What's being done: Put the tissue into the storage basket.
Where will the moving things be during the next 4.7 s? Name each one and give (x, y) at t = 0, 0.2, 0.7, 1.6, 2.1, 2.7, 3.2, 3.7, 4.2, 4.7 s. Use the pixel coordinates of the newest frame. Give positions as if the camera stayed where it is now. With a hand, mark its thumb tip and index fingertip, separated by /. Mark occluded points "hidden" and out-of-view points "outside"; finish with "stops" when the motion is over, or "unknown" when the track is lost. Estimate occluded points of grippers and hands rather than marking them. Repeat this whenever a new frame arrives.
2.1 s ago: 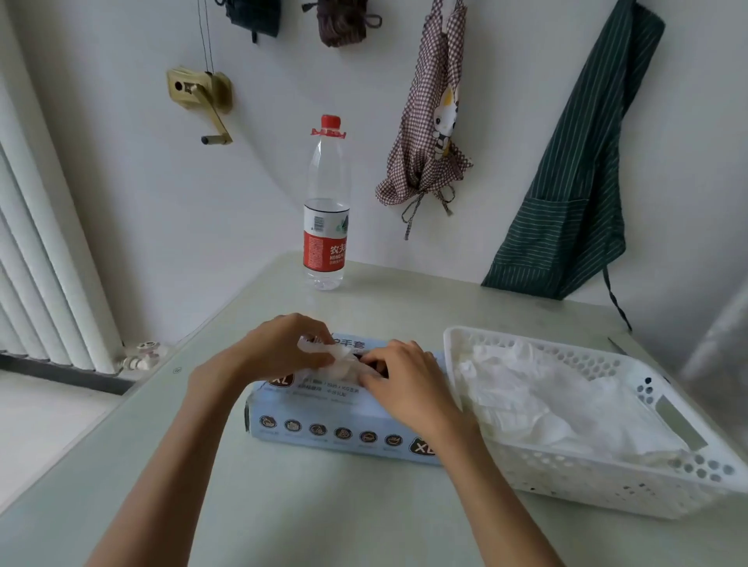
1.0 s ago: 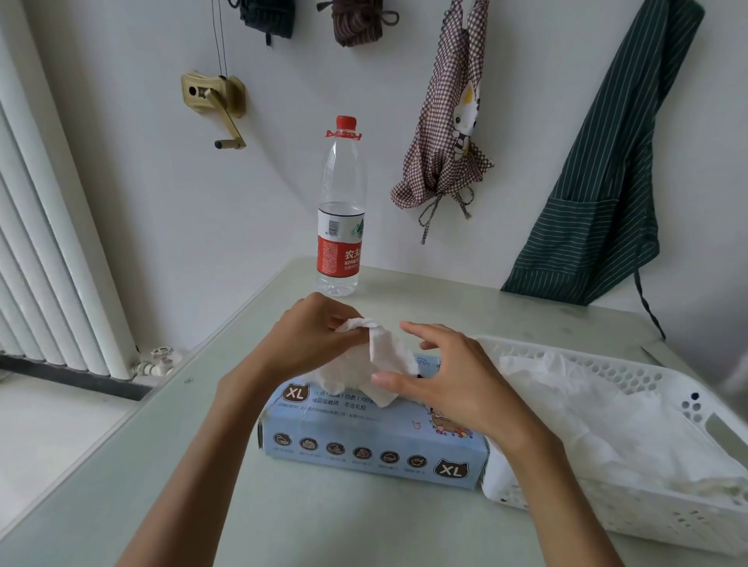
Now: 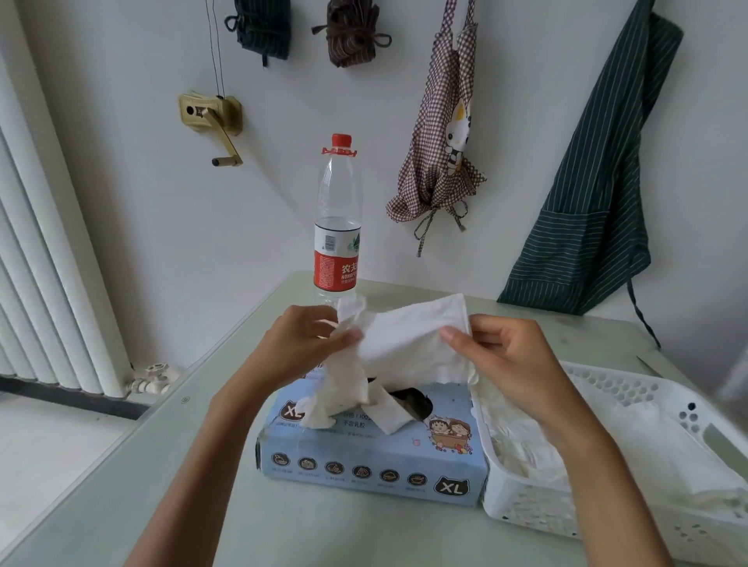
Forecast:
white disposable glove: (395, 348) (408, 365) (565, 337) outside (635, 433) (660, 448) (613, 438) (615, 444) stops
white disposable glove: hidden hidden (344, 408) (344, 408) (344, 408) (344, 408) (344, 408) (344, 408) (359, 381) (372, 369)
left hand: (361, 330)/(356, 327) (374, 348)/(364, 288) (501, 313)/(497, 319) (506, 221)/(519, 219) (573, 356)/(561, 335) (595, 440)/(560, 384) (543, 472)/(514, 395) (388, 380)/(400, 358) (338, 369)/(349, 352) (373, 331)/(379, 339)
right hand: (443, 332)/(433, 327) (445, 336)/(432, 327) (560, 244)/(536, 265) (716, 229)/(713, 274) (681, 391)/(675, 404) (659, 406)/(663, 366) (610, 477)/(614, 418) (565, 396)/(552, 376) (399, 381)/(399, 391) (398, 392)/(405, 372)

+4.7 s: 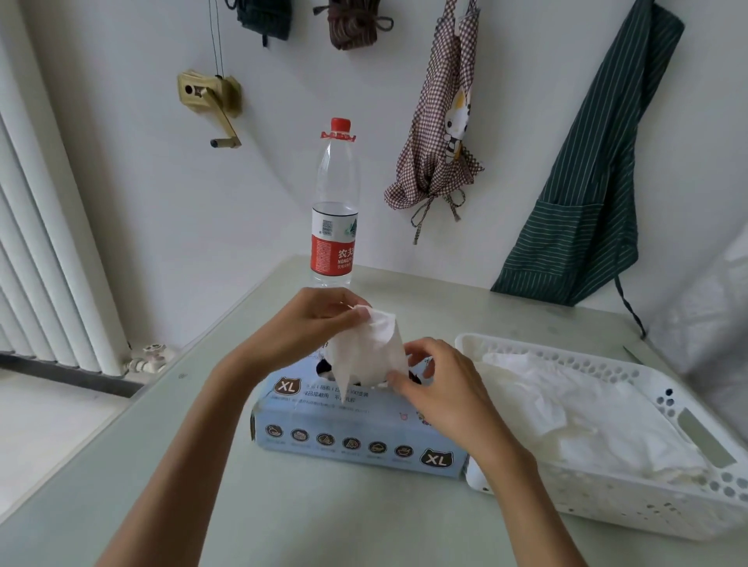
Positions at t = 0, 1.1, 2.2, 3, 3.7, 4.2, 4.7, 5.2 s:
white disposable glove: (365, 348) (397, 358) (574, 257) (574, 411) (573, 411) (583, 414) stops
left hand: (366, 311)/(372, 319) (386, 328)/(387, 324) (449, 196)/(468, 219) (541, 336)/(521, 312) (523, 442)/(498, 366) (527, 446)/(485, 366) (331, 370)/(304, 326) (349, 390)/(312, 321)
right hand: (388, 370)/(396, 351) (431, 327)/(437, 305) (687, 190)/(668, 208) (640, 385)/(654, 365) (591, 450)/(607, 404) (615, 457)/(613, 412) (457, 378)/(439, 360) (370, 374)/(368, 370)

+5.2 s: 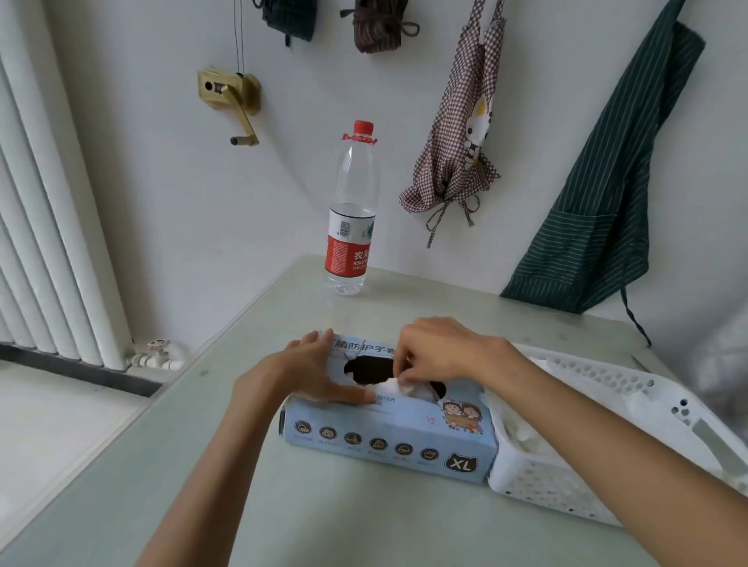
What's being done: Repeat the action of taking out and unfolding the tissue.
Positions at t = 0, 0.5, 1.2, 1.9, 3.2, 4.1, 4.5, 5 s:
white disposable glove: (400, 387) (403, 359) (402, 366) (417, 373) (566, 311) (669, 299) (613, 415) (619, 428)
left hand: (374, 393)/(333, 323) (370, 395)/(331, 325) (386, 347)/(380, 344) (394, 402)/(383, 348) (521, 266)/(494, 286) (514, 219)/(523, 253) (555, 351)/(552, 344) (616, 381)/(600, 374)
right hand: (393, 377)/(390, 373) (411, 318)/(408, 319) (419, 347)/(421, 345) (448, 396)/(426, 363) (546, 261)/(538, 265) (674, 251)/(664, 223) (673, 414)/(663, 381) (679, 399)/(678, 383)

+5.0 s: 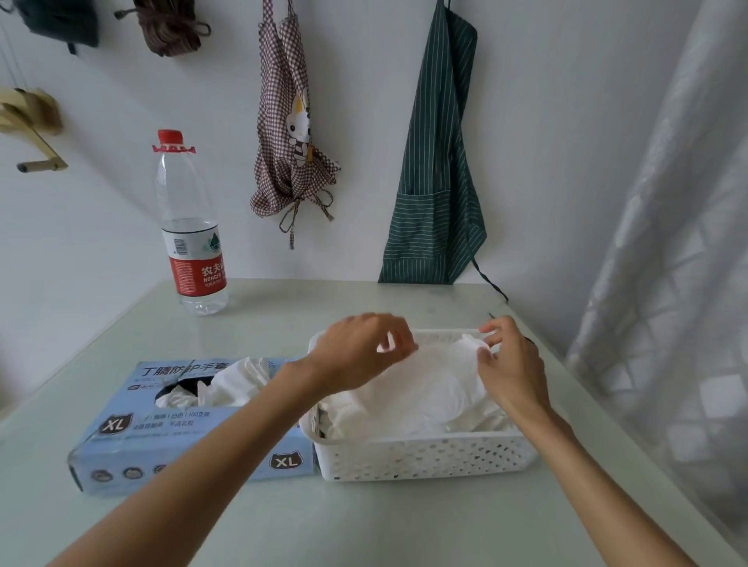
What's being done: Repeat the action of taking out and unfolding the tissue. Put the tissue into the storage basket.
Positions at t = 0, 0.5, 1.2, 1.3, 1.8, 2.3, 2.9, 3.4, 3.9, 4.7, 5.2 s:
white disposable glove: (415, 388) (407, 392) (411, 391) (409, 390) (394, 395) stops
white disposable glove: (228, 386) (228, 386) (228, 386) (228, 386) (228, 386) (230, 385) (231, 389) (240, 379) (232, 363) (246, 371) (263, 351)
left hand: (419, 345)/(412, 341) (345, 422)/(348, 424) (389, 426)/(389, 351) (393, 426)/(390, 351) (356, 387)/(348, 327) (199, 420)/(210, 355) (240, 378)/(237, 368) (235, 383)/(224, 382) (241, 394)/(232, 345) (209, 404)/(229, 390) (210, 377)/(186, 381)
right hand: (485, 346)/(483, 332) (487, 357)/(471, 352) (431, 424)/(438, 369) (428, 426)/(436, 369) (443, 373)/(431, 353) (252, 355)/(255, 344) (239, 374)/(241, 369) (240, 370)/(251, 356) (263, 328)/(260, 320) (245, 359)/(281, 364) (271, 326)/(301, 333)

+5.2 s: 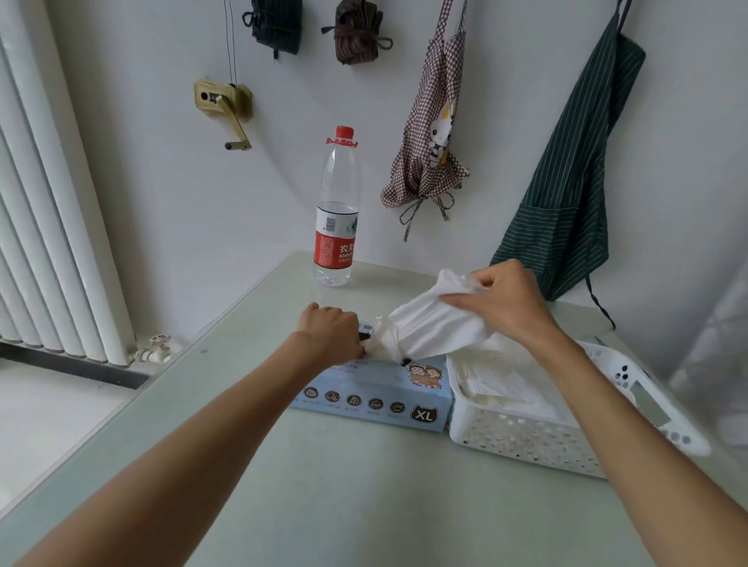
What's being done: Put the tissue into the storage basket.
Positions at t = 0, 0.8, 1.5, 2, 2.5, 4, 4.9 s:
white disposable glove: (430, 321) (468, 328) (547, 313) (630, 323) (608, 270) (578, 381) (563, 377)
left hand: (364, 336)/(345, 336) (375, 349)/(371, 337) (525, 318)/(536, 289) (542, 294)/(550, 319) (497, 233)/(529, 239) (525, 405)/(512, 348) (532, 396)/(510, 331)
right hand: (435, 303)/(464, 313) (476, 304)/(522, 321) (534, 281)/(525, 279) (671, 265)/(640, 272) (622, 222)/(612, 227) (619, 376)/(620, 344) (560, 402)/(566, 346)

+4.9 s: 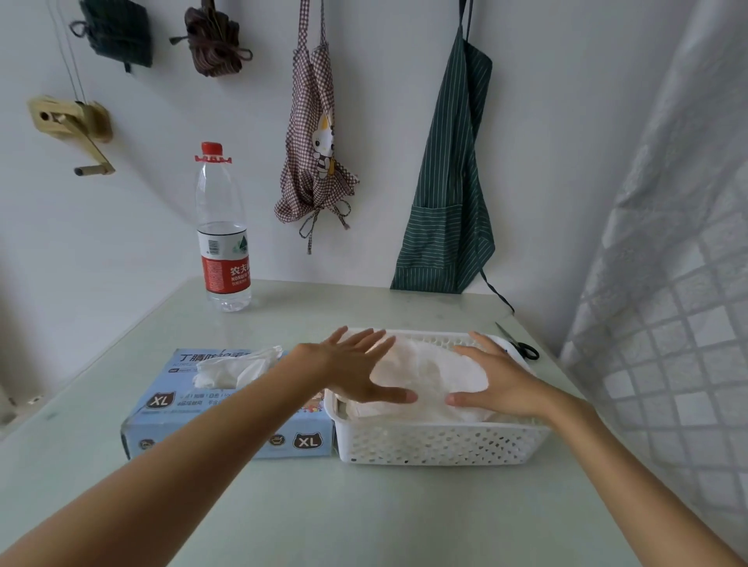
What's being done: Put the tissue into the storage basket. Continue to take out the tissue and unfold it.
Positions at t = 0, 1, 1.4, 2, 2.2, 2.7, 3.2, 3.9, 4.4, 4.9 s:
white disposable glove: (237, 369) (208, 362) (229, 343) (271, 323) (290, 329) (323, 312) (279, 316) (427, 238) (375, 280) (431, 376)
left hand: (408, 398)/(394, 334) (232, 342)/(235, 341) (238, 373)/(240, 359) (238, 376)/(239, 368) (237, 368)/(238, 365) (252, 371)/(254, 332) (323, 308)/(337, 289) (367, 245)/(382, 265) (333, 230)/(341, 241) (426, 328)/(412, 308)
right hand: (440, 398)/(448, 340) (248, 348)/(244, 318) (271, 327)/(277, 335) (344, 286)/(344, 299) (355, 280)/(354, 293) (387, 262)/(379, 266) (330, 293)/(318, 283) (452, 190)/(480, 224) (416, 250)/(414, 274) (484, 339)/(491, 342)

